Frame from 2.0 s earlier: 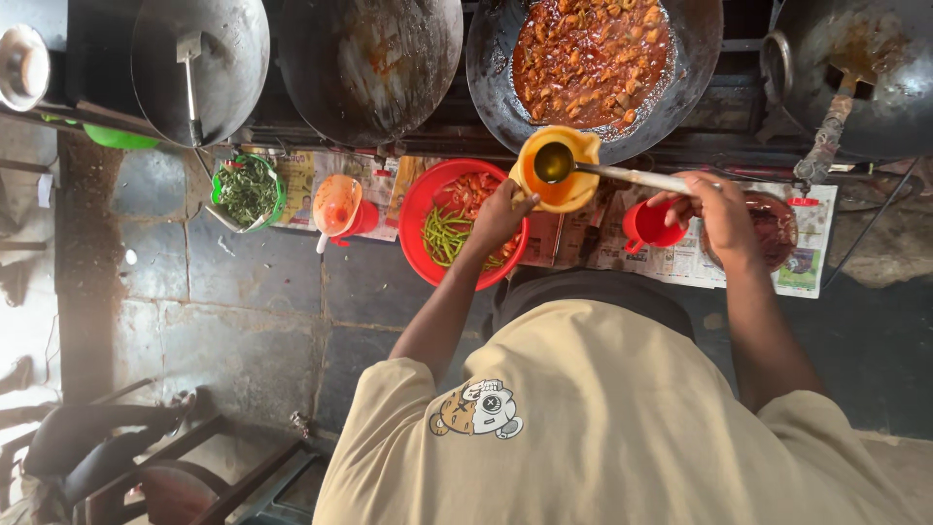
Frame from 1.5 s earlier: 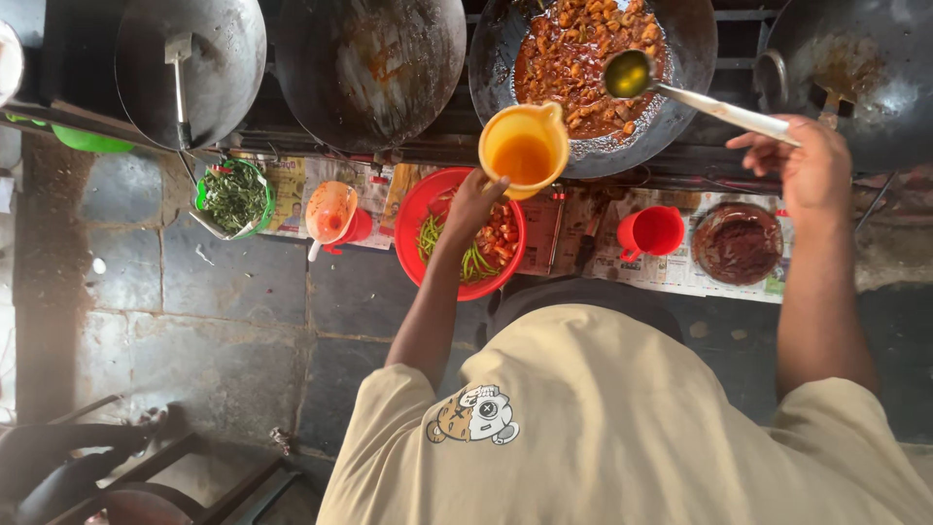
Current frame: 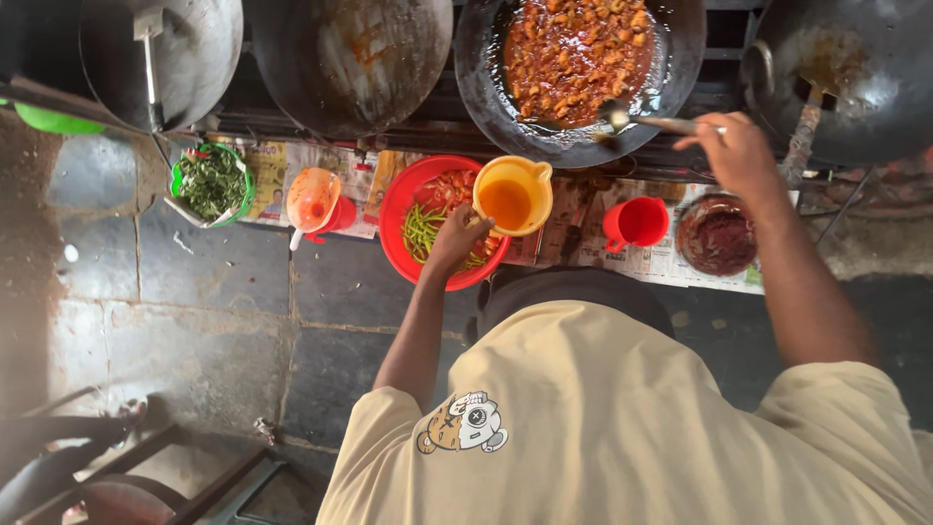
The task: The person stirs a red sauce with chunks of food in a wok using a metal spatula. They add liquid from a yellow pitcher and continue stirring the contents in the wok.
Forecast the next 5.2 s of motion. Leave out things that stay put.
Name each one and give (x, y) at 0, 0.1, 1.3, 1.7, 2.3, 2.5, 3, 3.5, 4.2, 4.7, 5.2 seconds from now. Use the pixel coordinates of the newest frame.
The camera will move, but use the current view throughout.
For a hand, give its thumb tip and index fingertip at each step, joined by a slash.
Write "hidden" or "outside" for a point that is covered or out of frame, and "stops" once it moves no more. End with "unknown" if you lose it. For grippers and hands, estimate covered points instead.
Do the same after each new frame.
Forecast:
yellow plastic pitcher: (512, 195) (514, 193) (543, 168) (531, 172) (515, 177) (512, 179) (462, 226) (236, 222) (258, 180) (257, 190) (257, 190)
small steel ladle: (656, 122) (640, 120) (601, 185) (648, 113) (666, 86) (603, 157) (480, 239) (255, 207) (258, 155) (263, 173) (263, 173)
left hand: (491, 221)/(483, 221) (494, 217)/(487, 217) (521, 188)/(505, 186) (513, 194)/(505, 197) (497, 193)/(491, 205) (485, 191)/(487, 210) (442, 246)/(438, 252) (243, 254)/(253, 253) (259, 191)/(270, 197) (212, 202)/(215, 208) (467, 219)/(467, 219)
right hand: (702, 124)/(692, 128) (699, 124)/(683, 131) (686, 203)/(652, 200) (722, 145)/(692, 142) (747, 127)/(714, 118) (696, 167)/(668, 172) (529, 233)/(524, 241) (551, 245)/(553, 245) (661, 358)/(658, 371) (673, 330)/(670, 335) (753, 184)/(746, 185)

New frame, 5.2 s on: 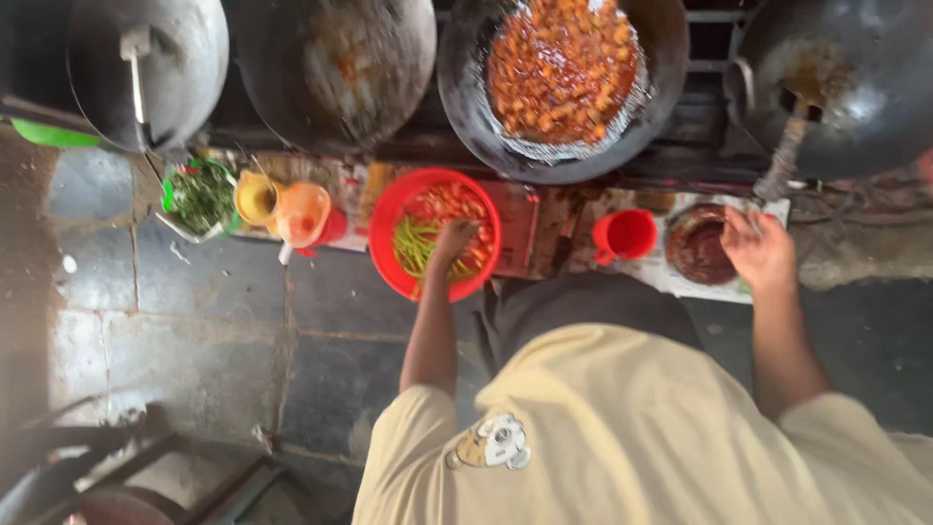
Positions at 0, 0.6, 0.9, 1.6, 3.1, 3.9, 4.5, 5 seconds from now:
metal spatula with wrapped handle: (787, 146) (891, 165) (864, 180) (731, 160) (766, 92) (625, 138) (566, 130) (569, 151)
metal ring-jaw pot tongs: hidden hidden (534, 210) (538, 204) (532, 215) (529, 213) (525, 217) (514, 213)
left hand: (480, 219)/(480, 218) (517, 221)/(519, 218) (549, 213)/(528, 179) (535, 202)/(533, 215) (522, 242)/(512, 252) (526, 244)/(521, 254) (511, 237)/(511, 251) (505, 236)/(511, 247)
right hand: (759, 203)/(752, 203) (854, 214)/(855, 205) (793, 277)/(805, 255) (774, 239)/(773, 201) (821, 93)/(793, 80) (686, 139)/(659, 126) (618, 143)/(594, 130) (614, 165)/(592, 155)

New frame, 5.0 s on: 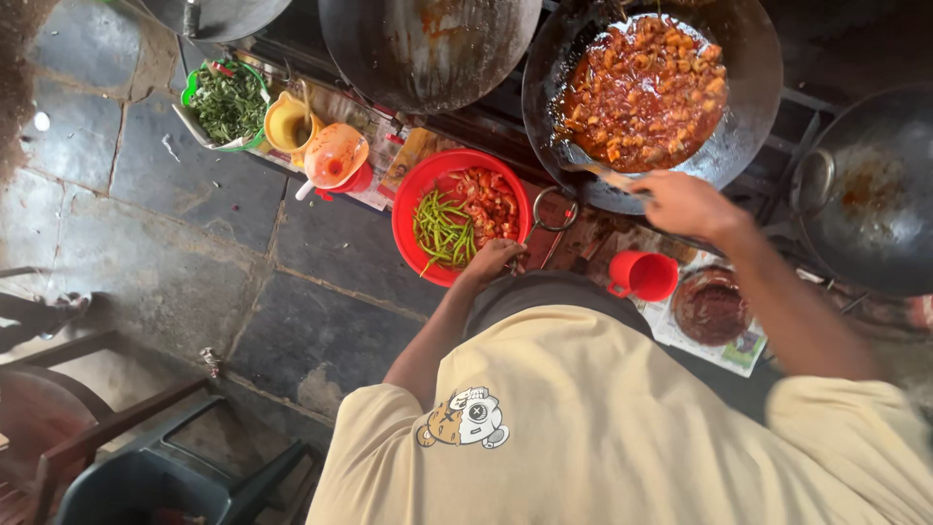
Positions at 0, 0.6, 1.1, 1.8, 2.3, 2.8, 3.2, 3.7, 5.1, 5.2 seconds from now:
metal spatula with wrapped handle: (620, 181) (593, 74) (586, 123) (802, 45) outside outside outside outside (711, 108) (712, 108)
metal ring-jaw pot tongs: (536, 226) (538, 228) (541, 227) (553, 222) (567, 217) (561, 224) (564, 224) (557, 228) (590, 225) (592, 225)
left hand: (523, 246)/(525, 258) (525, 250)/(526, 262) (530, 249)/(528, 259) (527, 250)/(522, 257) (547, 239)/(541, 248) (538, 255)/(535, 258) (537, 256)/(536, 260) (541, 247)/(540, 253) (608, 266)/(592, 269) (613, 268)/(600, 270)
right hand: (653, 205)/(632, 189) (608, 118)/(602, 100) (618, 155)/(600, 140) (851, 76)/(833, 52) (787, 15)/outside (765, 31)/(743, 0) (772, 10)/outside (676, 39)/(680, 29) (731, 155)/(717, 128) (728, 159)/(712, 133)

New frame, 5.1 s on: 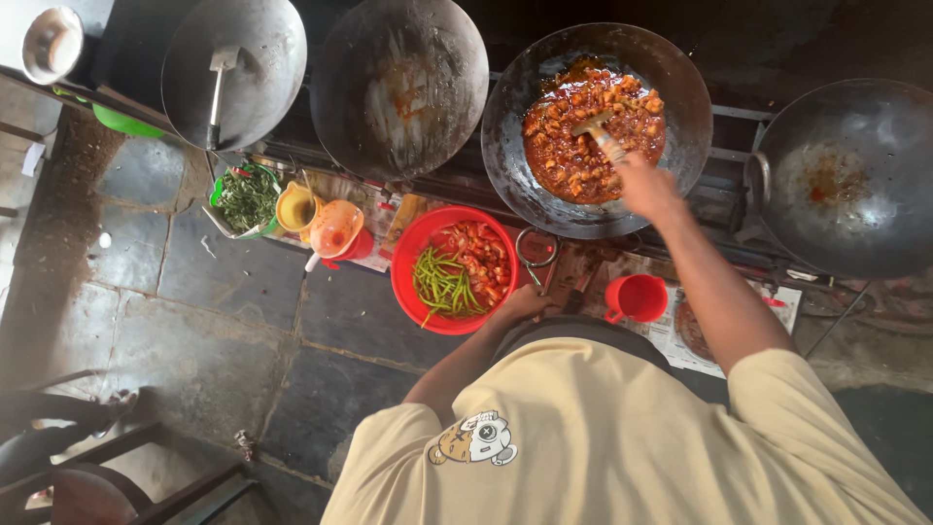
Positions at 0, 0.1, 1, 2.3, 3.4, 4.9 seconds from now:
metal spatula with wrapped handle: (609, 147) (609, 147) (655, 165) (654, 204) (639, 197) (624, 154)
left hand: (558, 301)/(546, 306) (563, 303)/(554, 306) (512, 295)/(507, 300) stops
right hand: (637, 184)/(621, 163) (634, 188)/(617, 168) (687, 218)/(673, 195) (683, 244)/(677, 220) (686, 231)/(678, 209) (641, 131)/(640, 135)

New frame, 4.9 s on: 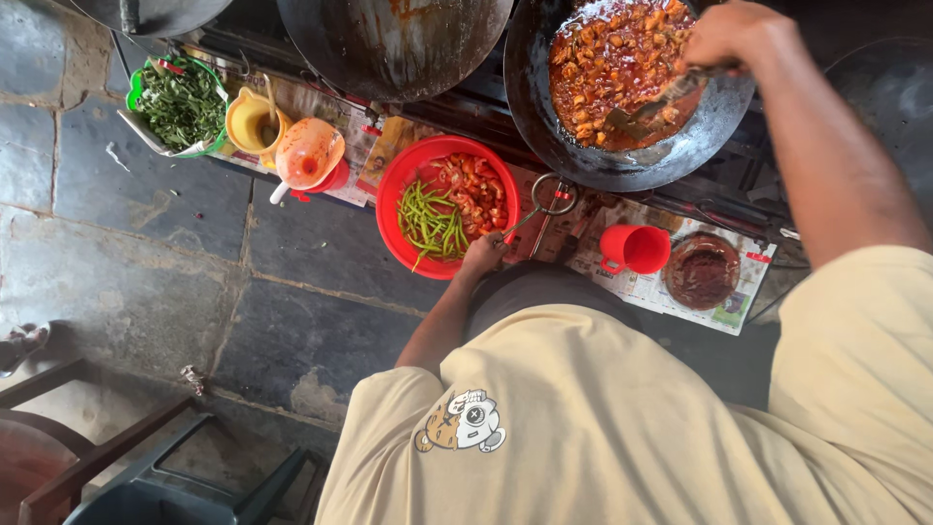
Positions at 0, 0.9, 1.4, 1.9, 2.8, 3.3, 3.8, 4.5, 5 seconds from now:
metal spatula with wrapped handle: (668, 95) (638, 104) (652, 107) (629, 102) (652, 154) (659, 161) (659, 168) (615, 168) (606, 165)
right hand: (695, 69)/(690, 74) (662, 78)/(670, 71) (670, 89)/(674, 81) (655, 85)/(664, 80) (676, 205)/(678, 178) (668, 219)/(670, 190) (670, 233)/(671, 207) (634, 221)/(632, 196) (631, 211)/(627, 183)

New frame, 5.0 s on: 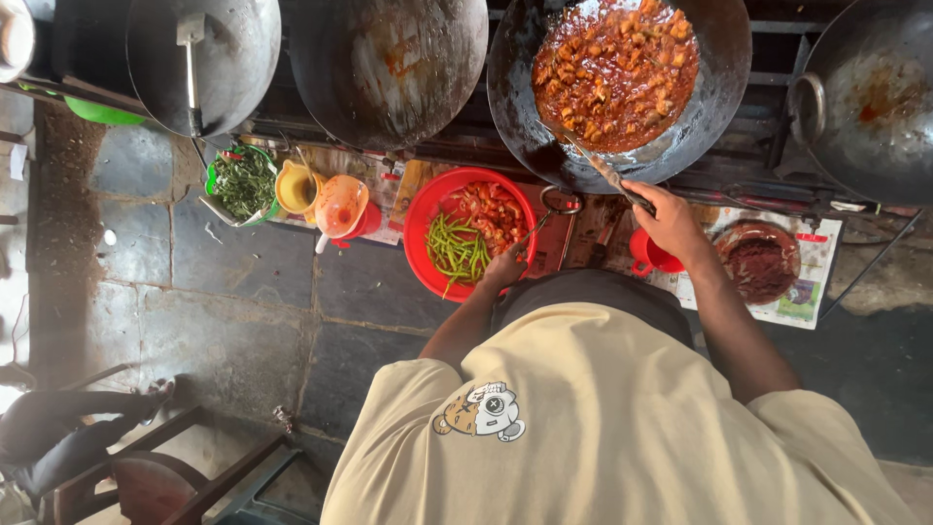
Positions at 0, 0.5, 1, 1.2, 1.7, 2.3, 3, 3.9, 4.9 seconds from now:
metal spatula with wrapped handle: (601, 166) (622, 162) (617, 174) (639, 166) (643, 154) (636, 188) (727, 169) (741, 132) (743, 150)
left hand: (530, 261)/(526, 246) (529, 261)/(527, 243) (530, 259)/(528, 241) (529, 261)/(527, 245) (535, 253)/(530, 239) (534, 250)/(529, 244) (522, 237)/(524, 250) (519, 241)/(523, 255) (519, 245)/(523, 257)
right hand: (635, 206)/(627, 180) (647, 205)/(642, 178) (657, 206)/(645, 178) (669, 208)/(661, 179) (667, 214)/(660, 188) (640, 239)/(644, 235) (774, 214)/(749, 191) (772, 158)/(772, 149) (793, 161)/(768, 143)

